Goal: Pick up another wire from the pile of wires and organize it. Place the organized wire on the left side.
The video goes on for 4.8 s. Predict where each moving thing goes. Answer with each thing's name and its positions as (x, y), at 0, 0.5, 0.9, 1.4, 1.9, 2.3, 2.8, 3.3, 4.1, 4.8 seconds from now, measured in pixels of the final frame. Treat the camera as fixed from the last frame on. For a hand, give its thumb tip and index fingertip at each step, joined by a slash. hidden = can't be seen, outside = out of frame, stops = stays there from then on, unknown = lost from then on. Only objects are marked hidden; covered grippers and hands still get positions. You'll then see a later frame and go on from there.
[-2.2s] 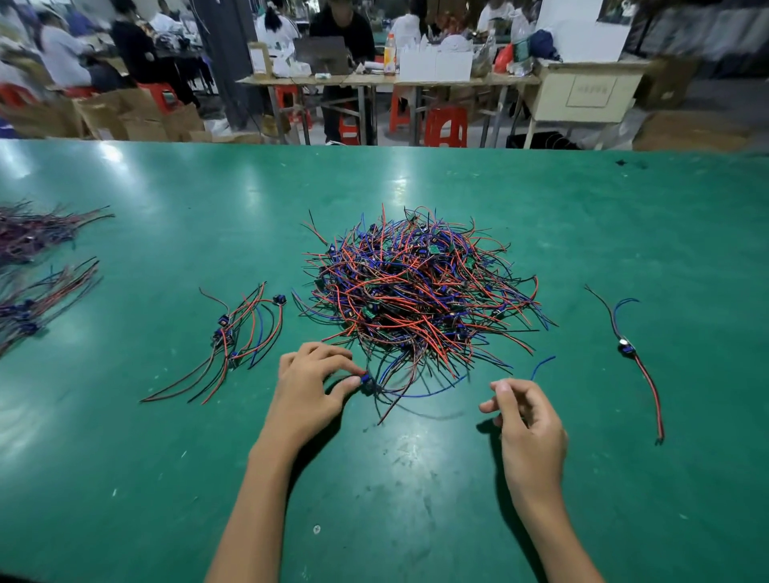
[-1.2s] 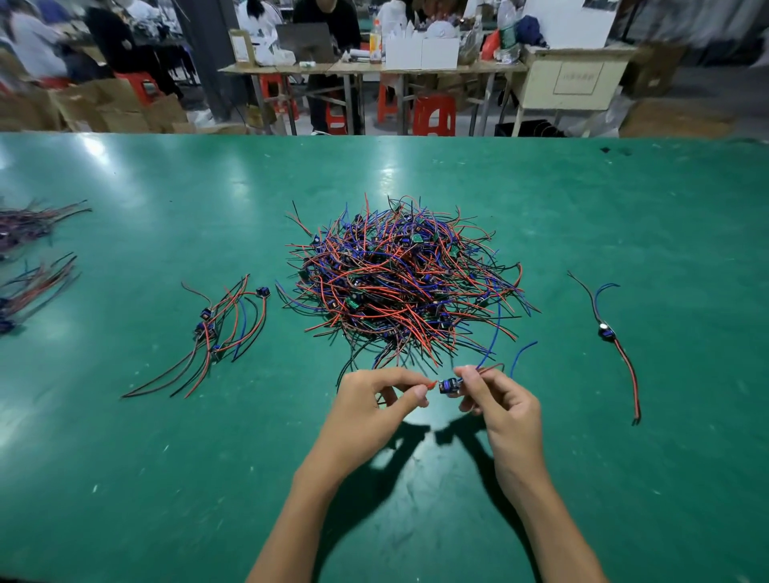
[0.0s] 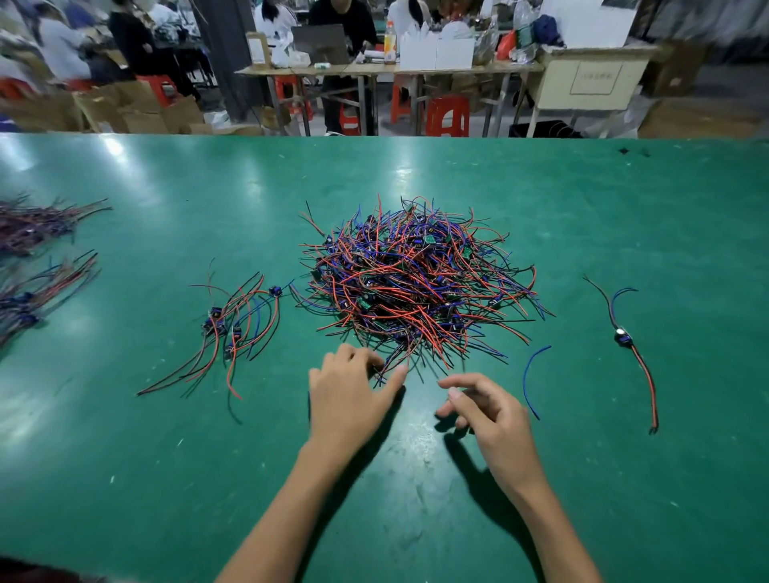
small module with red, black and blue wires: (379, 368) (422, 409) (431, 427) (447, 388) (452, 378) (453, 378) (445, 372) (478, 403) (420, 329) (279, 322)
small module with red, black and blue wires: hidden hidden hidden (457, 378) (465, 372) (465, 370) (452, 362) (463, 399) (456, 400) (452, 400)
left hand: (400, 361)/(384, 367) (430, 403)/(441, 392) (471, 417)/(461, 425) (463, 394)/(457, 375) (442, 373)/(466, 392) (442, 383)/(460, 391) (439, 373)/(454, 396) (473, 415)/(477, 428) (412, 356)/(417, 346) (447, 372)/(456, 400)
right hand: (453, 393)/(442, 387) (451, 380)/(428, 393) (460, 383)/(441, 385) (482, 390)/(474, 397) (508, 375)/(494, 384) (515, 380)/(495, 384) (478, 380)/(496, 375) (487, 385)/(459, 385) (510, 371)/(501, 346) (472, 382)/(465, 379)

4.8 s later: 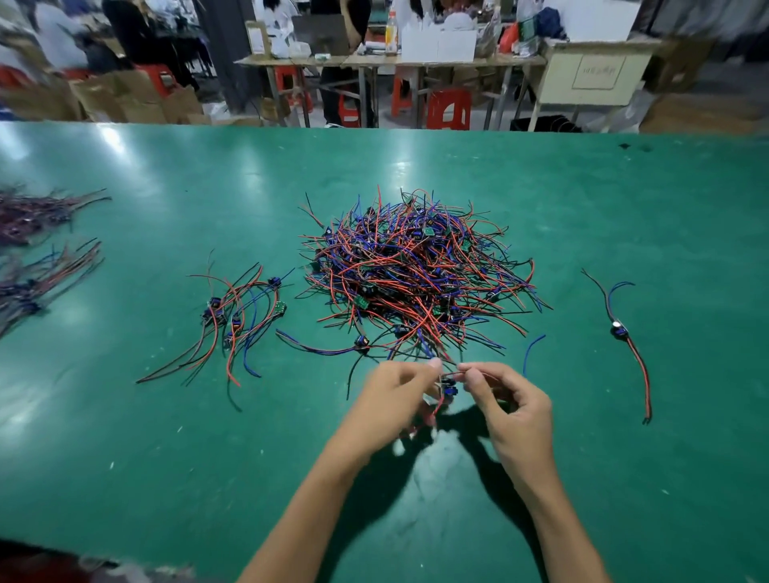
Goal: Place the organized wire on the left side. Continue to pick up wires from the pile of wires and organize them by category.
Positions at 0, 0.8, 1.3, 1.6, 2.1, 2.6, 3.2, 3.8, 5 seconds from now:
small module with red, black and blue wires: (448, 388) (458, 375) (407, 326) (329, 321) (251, 316) stops
small module with red, black and blue wires: (362, 344) (362, 344) (362, 344) (362, 344) (359, 343) (431, 374) (463, 386) (458, 383) (453, 333)
left hand: (443, 362)/(453, 390) (433, 385)/(462, 377) (399, 335)/(418, 319) (261, 311)/(232, 318) (364, 351)/(359, 329) (450, 384)/(440, 365) (477, 383)/(467, 382) (461, 378)/(471, 389) (454, 315)/(467, 311)
right hand: (469, 372)/(462, 368) (491, 361)/(483, 367) (506, 362)/(484, 369) (498, 366)/(478, 373) (467, 375)/(454, 382) (453, 378)/(434, 377) (480, 366)/(480, 371) (469, 371)/(448, 366) (455, 370)/(462, 346)

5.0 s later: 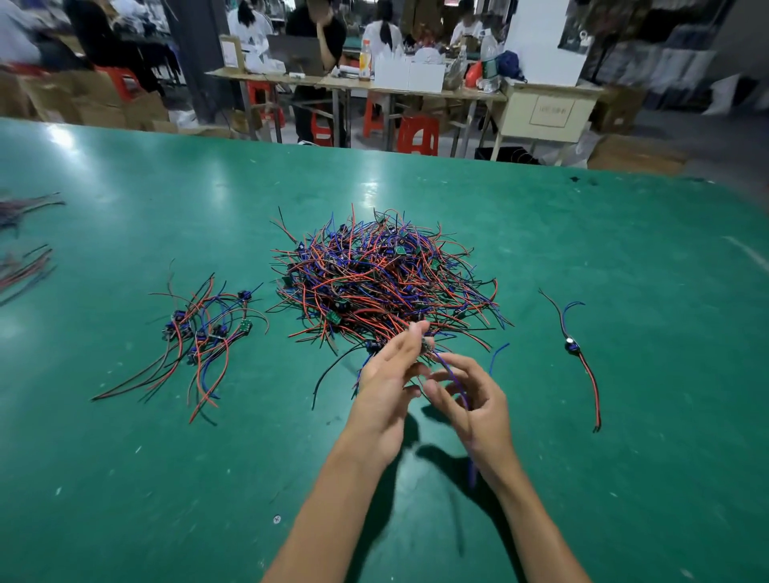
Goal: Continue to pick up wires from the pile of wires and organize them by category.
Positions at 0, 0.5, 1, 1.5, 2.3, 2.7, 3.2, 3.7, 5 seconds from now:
small module with red, black and blue wires: (425, 347) (443, 382) (504, 386) (505, 403) (437, 431) (439, 430) (434, 437) (433, 417) (572, 326)
left hand: (426, 331)/(438, 327) (450, 392)/(434, 375) (425, 375)/(445, 371) (419, 386)/(425, 375) (446, 417)/(452, 422) (447, 405)/(457, 407) (452, 421)/(454, 428) (436, 400)/(445, 403) (392, 368)/(415, 368)
right hand: (426, 384)/(433, 360) (452, 374)/(442, 376) (510, 359)/(495, 374) (497, 360)/(490, 388) (444, 384)/(419, 384) (440, 388)/(417, 394) (479, 351)/(463, 354) (436, 373)/(437, 381) (562, 292)/(552, 306)

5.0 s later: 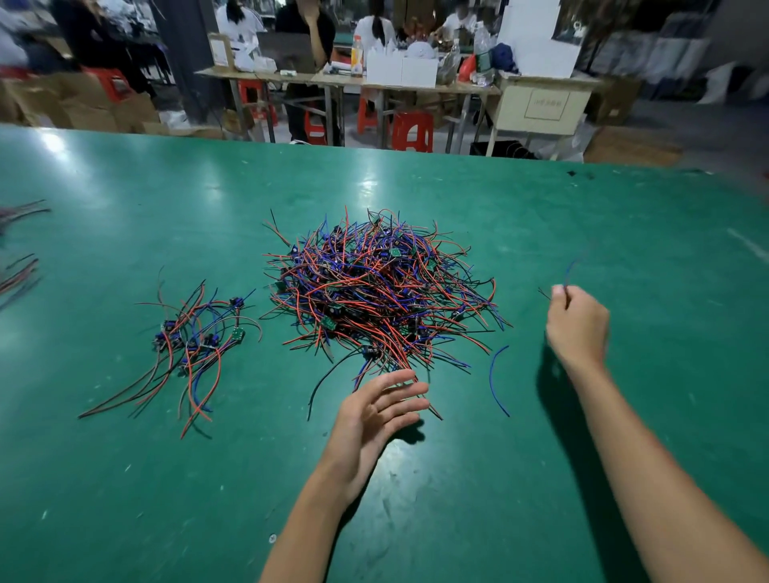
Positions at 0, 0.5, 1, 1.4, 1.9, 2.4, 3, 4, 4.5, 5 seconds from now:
single loose blue wire: (490, 379) (480, 368) (329, 358) hidden hidden hidden hidden hidden hidden hidden
small module with red, black and blue wires: (370, 355) (370, 355) (370, 355) (370, 355) (363, 349) (407, 384) (446, 398) (574, 327) (264, 309) hidden
left hand: (388, 377)/(412, 375) (378, 373)/(406, 372) (383, 344)/(402, 356) (241, 327)/(228, 305) (366, 350)/(361, 355) (399, 390)/(410, 377) (421, 409)/(434, 415) (391, 380)/(404, 377) unknown
right hand: (562, 291)/(552, 306) (481, 373)/(509, 386) (376, 413)/(385, 405) (424, 414)/(425, 415) (413, 418)/(411, 422) (426, 372)/(416, 368) (464, 378)/(463, 389) (573, 284)/(565, 291) (240, 258)/(246, 285) (371, 336)/(375, 330)

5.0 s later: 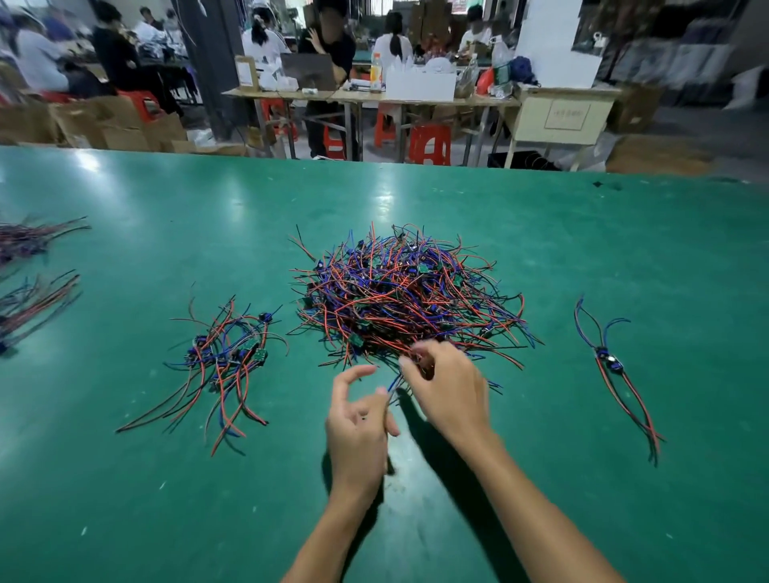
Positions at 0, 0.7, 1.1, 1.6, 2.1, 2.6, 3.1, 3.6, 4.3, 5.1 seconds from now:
small module with red, black and blue wires: (421, 359) (408, 401) (426, 413) (433, 420) (450, 421) (459, 439) (459, 437) (458, 443) (464, 432) (492, 396)
left hand: (379, 385)/(377, 374) (425, 404)/(418, 392) (439, 417)/(421, 392) (448, 431)/(428, 396) (455, 416)/(467, 406) (466, 415)/(484, 426) (479, 421)/(492, 441) (479, 425)/(495, 444) (468, 411)/(484, 410) (470, 419)/(475, 425)
right hand: (401, 355)/(405, 347) (498, 391)/(502, 385) (439, 412)/(430, 406) (458, 406)/(453, 412) (470, 404)/(473, 391) (467, 400)/(454, 402) (491, 396)/(477, 400) (521, 378)/(509, 377) (483, 391)/(472, 402) (472, 399)/(486, 371)

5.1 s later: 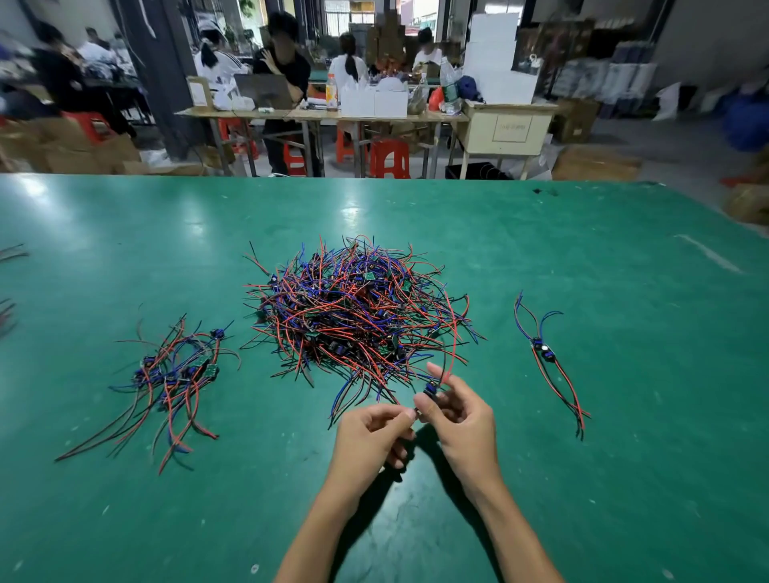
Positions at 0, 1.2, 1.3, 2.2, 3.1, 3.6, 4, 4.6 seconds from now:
small module with red, black and blue wires: (431, 389) (494, 371) (490, 372) (389, 422) (404, 450) (434, 401) (512, 327) (489, 341)
left hand: (413, 413)/(417, 418) (419, 433)/(429, 442) (411, 431)/(423, 438) (389, 404)/(404, 402) (412, 427)/(421, 435) (416, 427)/(425, 426) (417, 434)/(427, 435) (406, 418)/(419, 418)
right hand: (413, 394)/(425, 367) (478, 372)/(487, 356) (473, 373)/(482, 358) (431, 422)/(427, 391) (422, 360)/(404, 361) (446, 368)/(434, 376) (527, 304)/(517, 305) (488, 320)/(476, 303)

